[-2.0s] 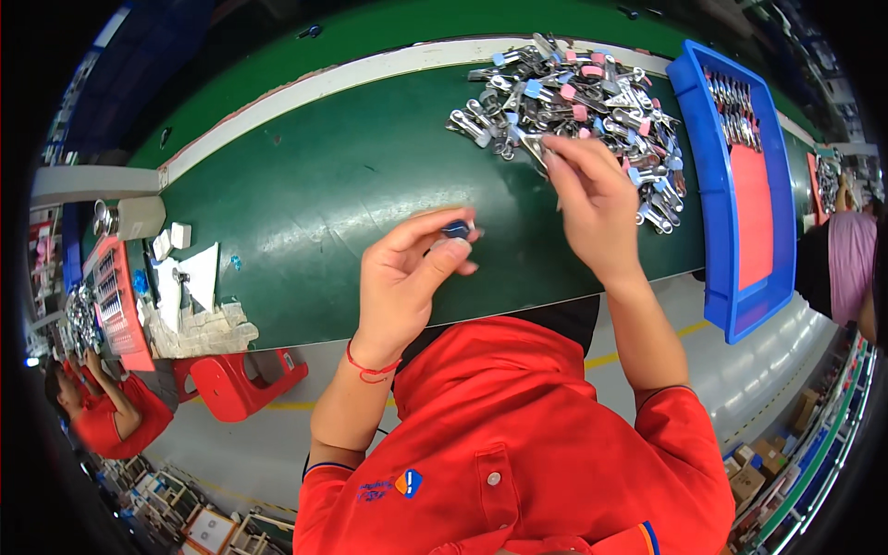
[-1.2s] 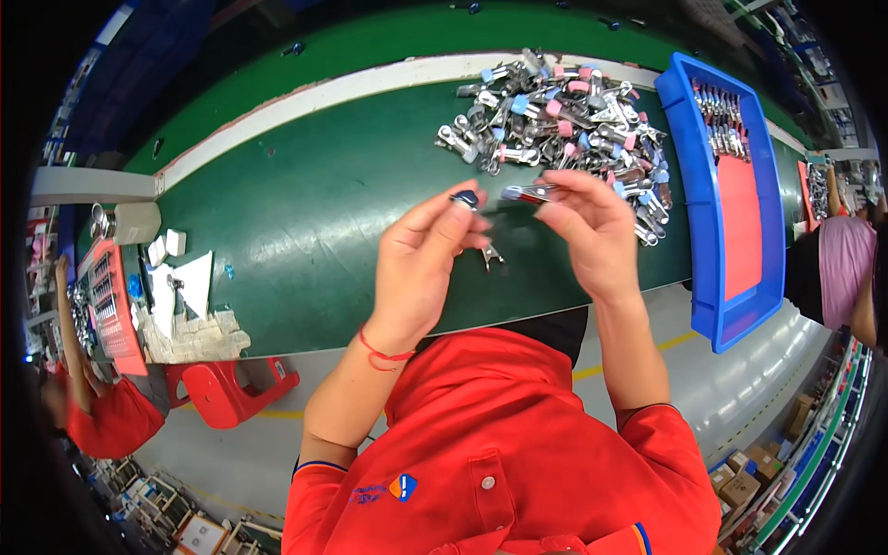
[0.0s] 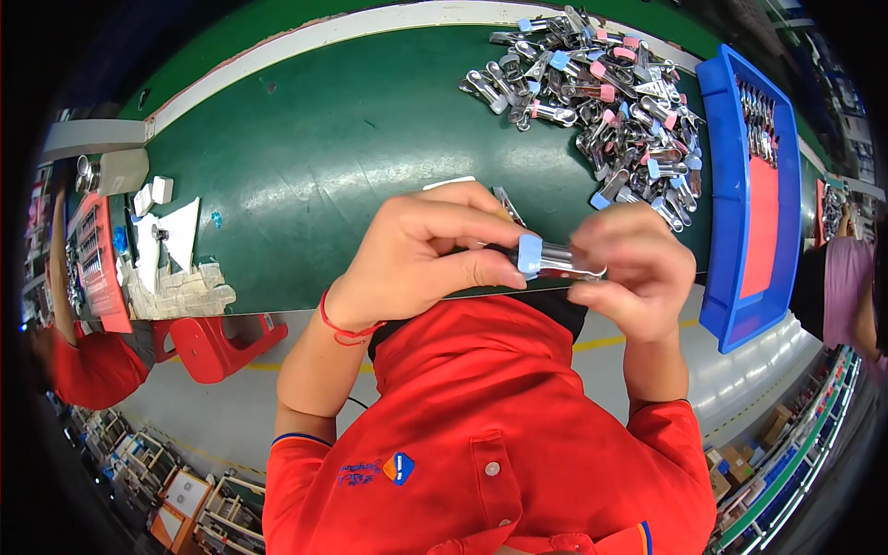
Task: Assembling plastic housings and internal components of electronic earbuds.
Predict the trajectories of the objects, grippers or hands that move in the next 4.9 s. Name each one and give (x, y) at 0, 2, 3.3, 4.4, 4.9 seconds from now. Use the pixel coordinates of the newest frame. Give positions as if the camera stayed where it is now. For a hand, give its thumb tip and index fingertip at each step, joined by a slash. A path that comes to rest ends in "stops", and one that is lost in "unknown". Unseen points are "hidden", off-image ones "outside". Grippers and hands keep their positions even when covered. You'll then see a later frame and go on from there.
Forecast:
dark blue earbud: (502, 253) hidden (526, 266) (738, 167) hidden
metal clip with light blue tips: (558, 259) (549, 278) (547, 263) (743, 180) hidden
right hand: (565, 287)/(584, 258) (565, 263)/(573, 271) (535, 264)/(533, 230) (737, 183)/(735, 182) (715, 32)/(713, 17)

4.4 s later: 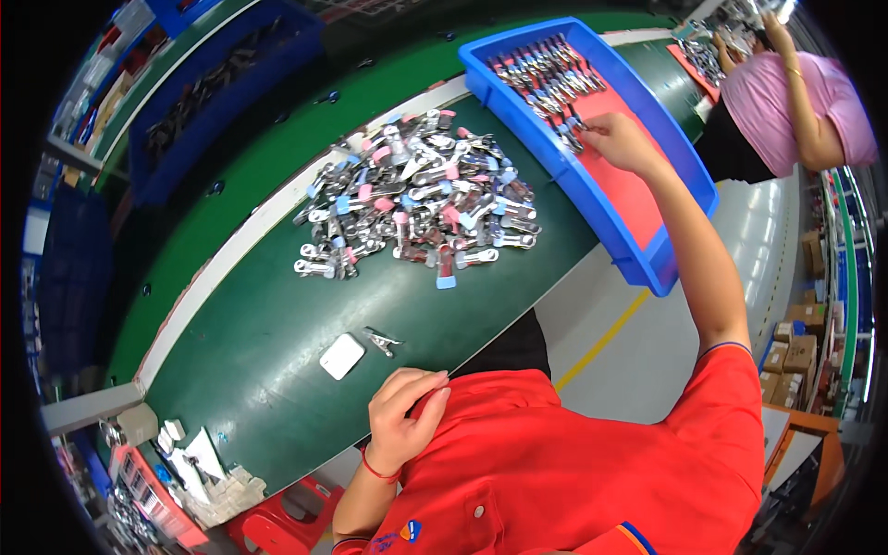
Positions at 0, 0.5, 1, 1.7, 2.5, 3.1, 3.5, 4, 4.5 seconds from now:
white plastic jig marked L: (341, 355) (341, 355) (341, 350) (357, 372) (367, 379) (364, 379) (367, 378) stops
dark blue earbud: hidden hidden (257, 133) (368, 359) (382, 374) (379, 366) (379, 369) (385, 375) (385, 377)
left hand: (438, 388)/(440, 376) (351, 392)/(318, 371) (359, 364)/(323, 343) (381, 384)/(346, 349) (392, 397)/(360, 355) (390, 395)/(355, 355) (392, 396)/(356, 354) (394, 396)/(362, 355) (395, 400)/(363, 360)
right hand: (583, 137)/(583, 137) (431, 58)/(428, 41) (259, 140)/(270, 133) (390, 365)/(356, 340) (402, 376)/(378, 363) (400, 372)/(376, 356) (405, 376)/(379, 353) (405, 376)/(380, 359) (408, 379)/(383, 360)

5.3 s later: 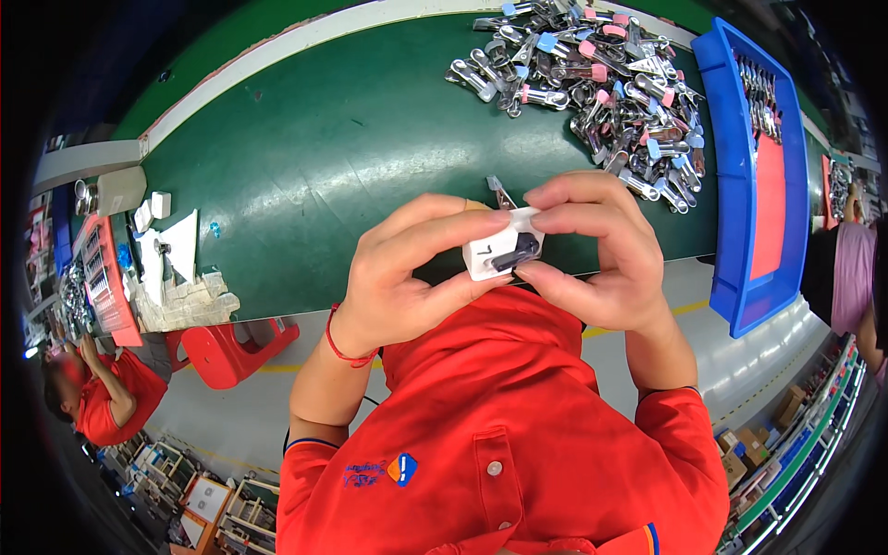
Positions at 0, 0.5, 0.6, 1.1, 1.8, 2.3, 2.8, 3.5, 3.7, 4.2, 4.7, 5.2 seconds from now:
dark blue earbud: (516, 253) (530, 243) (532, 244) (517, 249) (521, 252) (523, 244) (522, 244) (521, 244) (523, 253) (509, 240) (522, 261) (515, 234)
left hand: (490, 272)/(500, 217) (503, 278)/(504, 210) (506, 279)/(505, 206) (501, 280)/(507, 207) (500, 281)/(507, 212) (502, 285)/(501, 206) (503, 290)/(506, 210) (501, 281)/(507, 207) (501, 283)/(511, 210) (489, 265)/(494, 195) (492, 273)/(504, 219) (501, 284)/(502, 186)

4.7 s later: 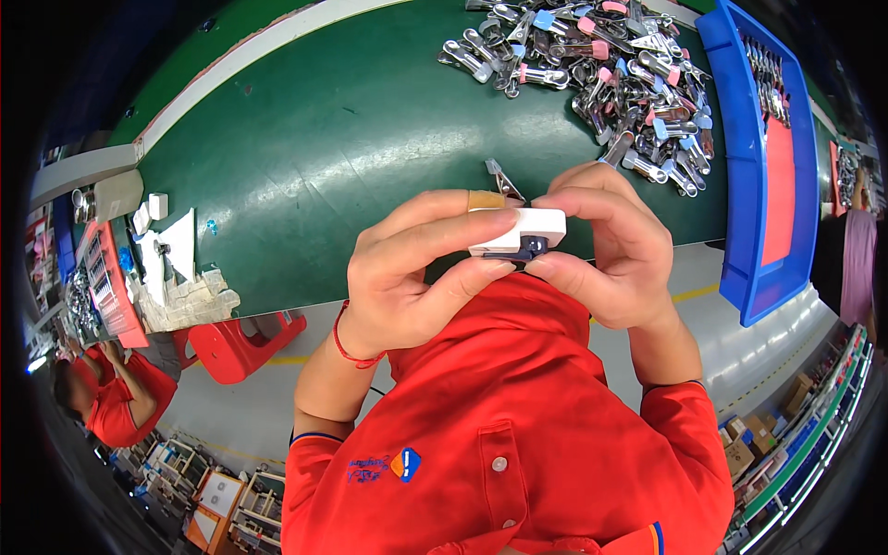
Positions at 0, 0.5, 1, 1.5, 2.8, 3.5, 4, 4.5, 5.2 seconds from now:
dark blue earbud: (523, 250) (516, 220) (522, 224) (526, 227) (530, 245) (534, 247) (536, 251) (538, 253) (577, 228)
left hand: (492, 263)/(502, 205) (501, 274)/(500, 171) (503, 275)/(497, 180) (506, 265)/(506, 178) (504, 276)/(516, 201) (507, 282)/(520, 209) (510, 283)/(524, 212) (509, 281)/(521, 212) (497, 285)/(487, 185)
right hand: (531, 265)/(539, 201) (529, 268)/(539, 176) (531, 278)/(537, 188) (547, 257)/(547, 197) (547, 254)/(543, 212) (551, 265)/(550, 211) (556, 263)/(555, 213) (544, 263)/(551, 229) (573, 261)/(579, 217)

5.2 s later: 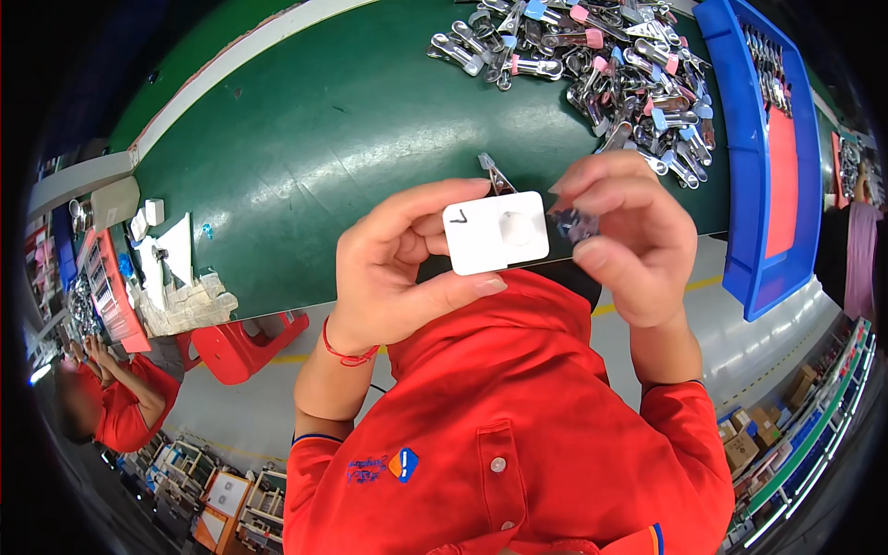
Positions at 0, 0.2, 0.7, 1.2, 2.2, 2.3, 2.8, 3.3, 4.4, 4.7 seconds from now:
white plastic jig marked L: (495, 232) (494, 234) (505, 258) (516, 264) (505, 253) (505, 253) (510, 253) stops
dark blue earbud: (573, 223) (580, 217) (523, 261) (532, 269) (532, 258) (534, 257) (527, 255) stops
left hand: (491, 283)/(478, 181) (485, 297)/(477, 183) (500, 306)/(503, 215) (508, 310)/(515, 222) (505, 295)/(513, 209) (502, 296)/(510, 210) (505, 295)/(514, 210) (506, 296)/(514, 212) (498, 282)/(505, 221) (503, 283)/(507, 203)
right hand: (569, 258)/(574, 213) (589, 248)/(583, 207) (537, 283)/(547, 239) (550, 284)/(556, 227) (542, 267)/(541, 230) (545, 270)/(542, 229) (546, 272)/(547, 223) (550, 285)/(548, 249) (536, 289)/(539, 208) (537, 279)/(538, 195)

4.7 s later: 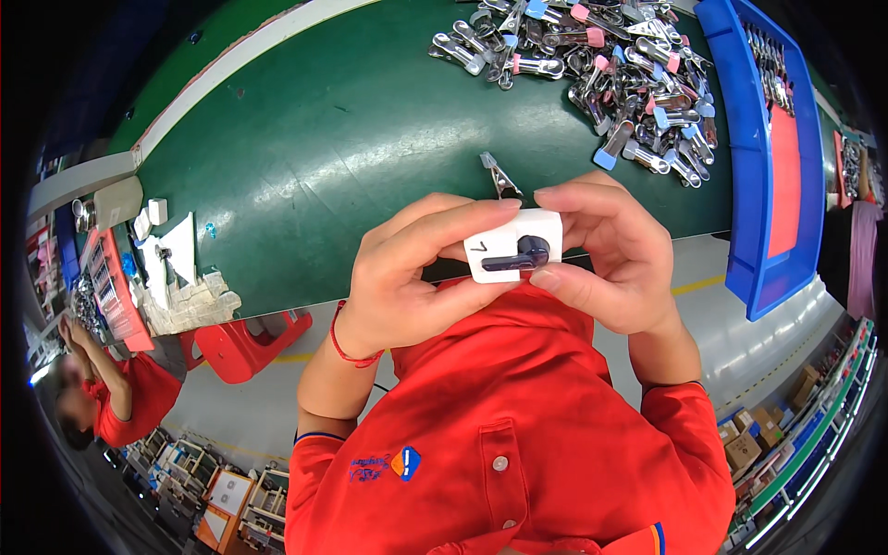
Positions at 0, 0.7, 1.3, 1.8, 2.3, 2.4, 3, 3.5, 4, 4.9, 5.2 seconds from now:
white plastic jig marked L: (513, 246) (508, 265) (511, 260) (504, 238) (503, 240) (503, 241) (498, 242) (505, 230) (450, 208) (373, 160) (373, 160)
dark blue earbud: (522, 255) (511, 252) (513, 256) (516, 249) (518, 246) (518, 246) (516, 244) (510, 241) (471, 211) (413, 192) (409, 176)
right hand: (538, 277)/(539, 194) (540, 320)/(529, 217) (527, 295)/(519, 249) (535, 249)/(532, 219) (537, 260)/(545, 214) (536, 264)/(545, 215) (535, 262)/(528, 221) (521, 255)/(518, 193) (498, 224)/(481, 193) (519, 199)/(522, 163) (520, 199)/(521, 159)

